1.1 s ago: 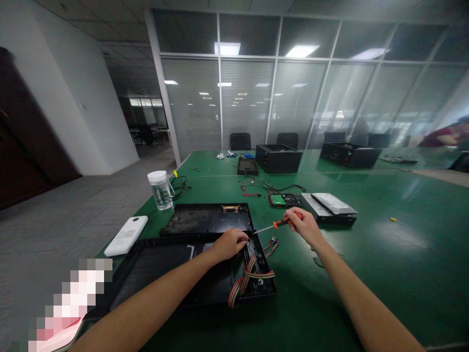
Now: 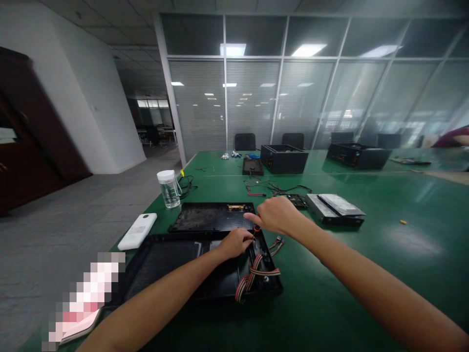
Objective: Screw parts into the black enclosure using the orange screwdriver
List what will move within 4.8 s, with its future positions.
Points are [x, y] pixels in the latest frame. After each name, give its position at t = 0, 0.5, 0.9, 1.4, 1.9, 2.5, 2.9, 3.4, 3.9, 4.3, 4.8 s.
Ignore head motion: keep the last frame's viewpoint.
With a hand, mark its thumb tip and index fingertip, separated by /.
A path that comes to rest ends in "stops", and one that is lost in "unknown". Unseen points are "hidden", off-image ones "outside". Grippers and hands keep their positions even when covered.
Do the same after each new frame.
orange and black screwdriver: [256, 229] [258, 226] [271, 225] [302, 217] [277, 320] [283, 293] [285, 255] [286, 225] stops
black enclosure half with ribbon cables: [201, 268] [201, 268] [201, 268] [201, 268] [203, 269] [214, 260] [211, 241] [207, 217] stops
black enclosure half with brass part: [214, 217] [214, 217] [214, 217] [214, 217] [218, 216] [213, 207] [204, 248] [208, 271] [204, 266] stops
left hand: [252, 242]/[254, 244] [252, 243]/[254, 244] [252, 241]/[255, 241] [233, 241]/[233, 244] [230, 227]/[230, 221] [228, 230]/[225, 227] [225, 294]/[220, 292] [219, 308]/[219, 301] [255, 246]/[254, 242] [254, 238]/[255, 241] [252, 239]/[252, 242]
right hand: [248, 215]/[262, 215] [251, 215]/[266, 215] [281, 214]/[287, 224] [290, 220]/[293, 225] [290, 322]/[280, 303] [297, 294]/[286, 290] unknown

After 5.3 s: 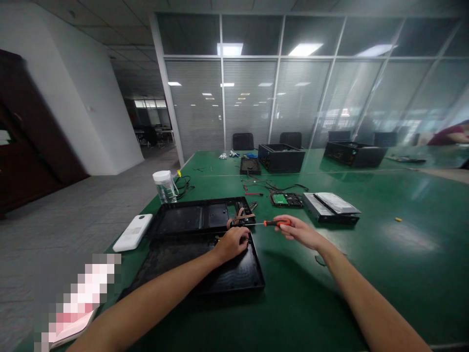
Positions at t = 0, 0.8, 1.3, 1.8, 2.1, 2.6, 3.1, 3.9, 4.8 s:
orange and black screwdriver: [265, 223] [268, 231] [258, 228] [256, 229] [253, 228] [277, 226] [303, 217] [306, 351] [258, 225]
black enclosure half with ribbon cables: [202, 217] [202, 217] [202, 217] [202, 217] [202, 217] [202, 217] [202, 217] [202, 219] [207, 277]
black enclosure half with brass part: [198, 267] [198, 267] [198, 267] [198, 267] [198, 267] [198, 267] [198, 267] [217, 290] [213, 220]
left hand: [246, 242]/[251, 235] [248, 246]/[248, 239] [248, 246]/[247, 240] [248, 246]/[248, 240] [248, 246]/[247, 240] [247, 244]/[248, 241] [251, 259]/[256, 251] [207, 238]/[207, 232] [202, 324]/[203, 317]
right hand: [282, 227]/[276, 221] [279, 224]/[278, 225] [263, 216]/[266, 217] [253, 214]/[264, 216] [251, 217]/[258, 215] [288, 213]/[288, 221] [285, 220]/[290, 224] [307, 335]/[288, 317] [271, 229]/[268, 221]

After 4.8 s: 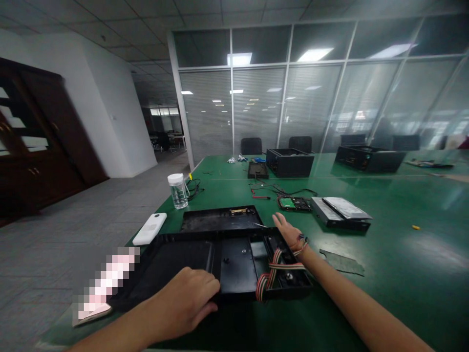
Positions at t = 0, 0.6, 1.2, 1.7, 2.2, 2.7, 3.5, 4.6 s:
orange and black screwdriver: [264, 226] [276, 231] [278, 228] [273, 228] [267, 218] [277, 219] [269, 232] [255, 226]
black enclosure half with ribbon cables: [216, 266] [202, 266] stops
left hand: [211, 306]/[213, 300] [229, 272]/[224, 262] [232, 243]/[233, 247] [252, 236]/[255, 235] [251, 239]/[254, 238] [253, 240]/[255, 242] stops
right hand: [277, 230]/[274, 223] [271, 233]/[276, 240] [274, 230]/[279, 236] [270, 231]/[273, 236] [279, 218]/[277, 216] [291, 211]/[290, 219] [280, 222]/[280, 230] [252, 214]/[261, 214]

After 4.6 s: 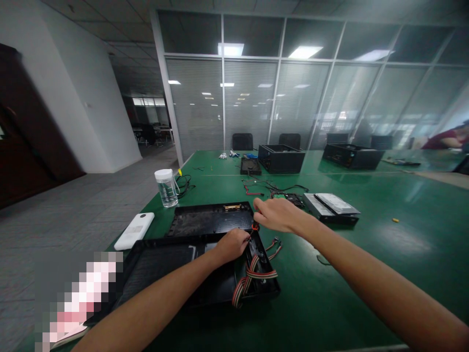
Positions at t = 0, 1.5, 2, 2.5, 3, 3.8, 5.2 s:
orange and black screwdriver: [255, 226] [258, 227] [295, 201] [288, 236] [309, 335] hidden [281, 229]
black enclosure half with ribbon cables: [194, 271] [194, 271] [194, 271] [194, 271] [211, 283] hidden [203, 222]
black enclosure half with brass part: [212, 219] [212, 219] [212, 219] [212, 219] [215, 219] [206, 250] [203, 277]
left hand: [248, 242]/[250, 243] [247, 243]/[249, 244] [247, 241]/[250, 242] [226, 261]/[223, 258] [220, 240]/[218, 235] [210, 294]/[213, 292] [257, 250]/[258, 252]
right hand: [252, 213]/[261, 213] [258, 217]/[263, 215] [302, 211]/[296, 214] [278, 239]/[286, 250] [307, 320]/[298, 315] unknown

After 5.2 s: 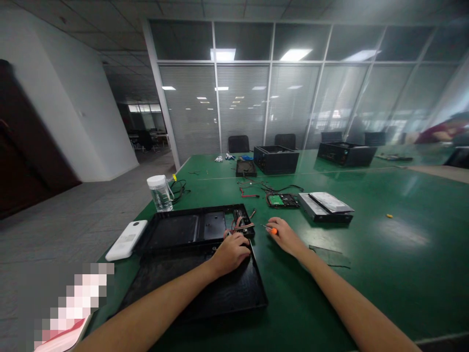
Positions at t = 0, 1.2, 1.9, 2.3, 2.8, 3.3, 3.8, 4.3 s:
orange and black screwdriver: [273, 231] [272, 227] [266, 236] [265, 238] [250, 240] [249, 233] [252, 238] [296, 210]
left hand: [249, 254]/[251, 256] [243, 252]/[248, 245] [245, 252]/[248, 243] [245, 253]/[248, 243] [246, 254]/[246, 248] [246, 254]/[246, 249] [246, 255]/[246, 249] [249, 258]/[250, 258]
right hand: [269, 231]/[265, 228] [283, 215]/[281, 219] [274, 226]/[276, 230] [273, 228]/[275, 232] [251, 231]/[256, 231] [244, 223]/[254, 221] [252, 232]/[260, 228] [308, 213]/[308, 223]

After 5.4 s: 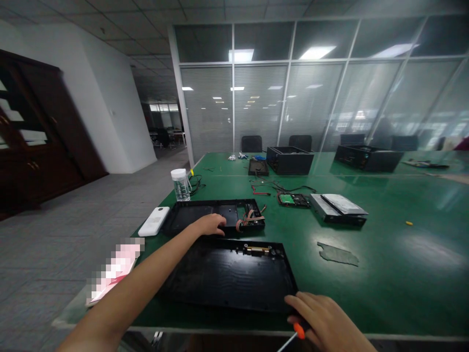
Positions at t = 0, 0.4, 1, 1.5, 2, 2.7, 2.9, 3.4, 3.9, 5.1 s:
orange and black screwdriver: [298, 331] [276, 270] [282, 222] [279, 217] [274, 222] [270, 225] [271, 225] [270, 225] [278, 217] [285, 207]
black enclosure half with ribbon cables: [215, 216] [217, 209] [216, 255] [213, 252] [212, 248] stops
black enclosure half with brass part: [226, 275] [224, 251] [227, 209] stops
left hand: [224, 236]/[223, 230] [229, 225]/[231, 220] [227, 290]/[230, 288] [230, 260]/[229, 258] [225, 230]/[224, 231] [225, 228]/[224, 230] [226, 226]/[225, 230] [257, 224]/[261, 224] [255, 227]/[258, 227] [255, 229]/[259, 230]
right hand: [306, 322]/[285, 305] [283, 272]/[277, 269] [285, 222]/[285, 218] [274, 219]/[277, 226] [271, 225]/[275, 233] [268, 228]/[272, 235] [268, 228]/[271, 235] [267, 228]/[272, 236] [273, 218]/[277, 228] [286, 215]/[288, 211]

